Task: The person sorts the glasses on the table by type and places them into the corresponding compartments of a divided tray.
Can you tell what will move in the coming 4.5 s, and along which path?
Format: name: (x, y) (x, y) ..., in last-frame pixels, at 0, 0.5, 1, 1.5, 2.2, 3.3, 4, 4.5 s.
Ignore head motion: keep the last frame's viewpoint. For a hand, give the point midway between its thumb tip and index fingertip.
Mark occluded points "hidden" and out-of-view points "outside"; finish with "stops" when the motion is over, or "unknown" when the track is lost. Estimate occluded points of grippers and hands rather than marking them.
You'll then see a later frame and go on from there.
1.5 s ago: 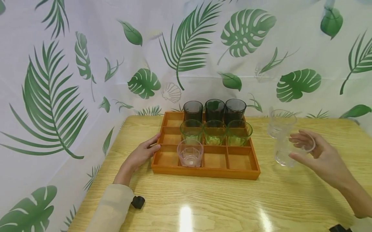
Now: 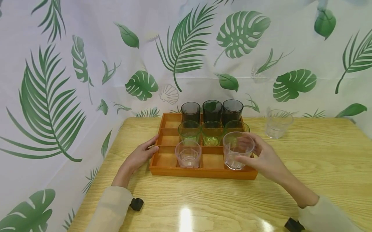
clear glass tumbler: (237, 150) (224, 150) (217, 150) (215, 152) stops
right hand: (239, 143) (227, 143) (220, 144) (219, 148) (237, 142) (277, 139) (286, 129) (284, 122)

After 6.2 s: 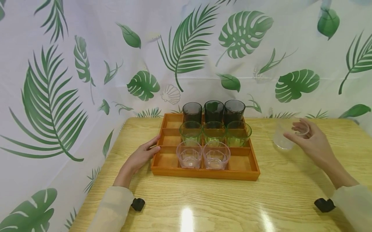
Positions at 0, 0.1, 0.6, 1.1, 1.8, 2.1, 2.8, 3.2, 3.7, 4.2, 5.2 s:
clear glass tumbler: (290, 134) (292, 135) (298, 142) (302, 148) (288, 150) (276, 147) (253, 147) (246, 148) (244, 152) (245, 154) (243, 156)
right hand: (289, 125) (291, 126) (295, 133) (299, 139) (285, 141) (275, 139) (253, 137) (247, 139) (245, 143) (246, 146) (252, 144)

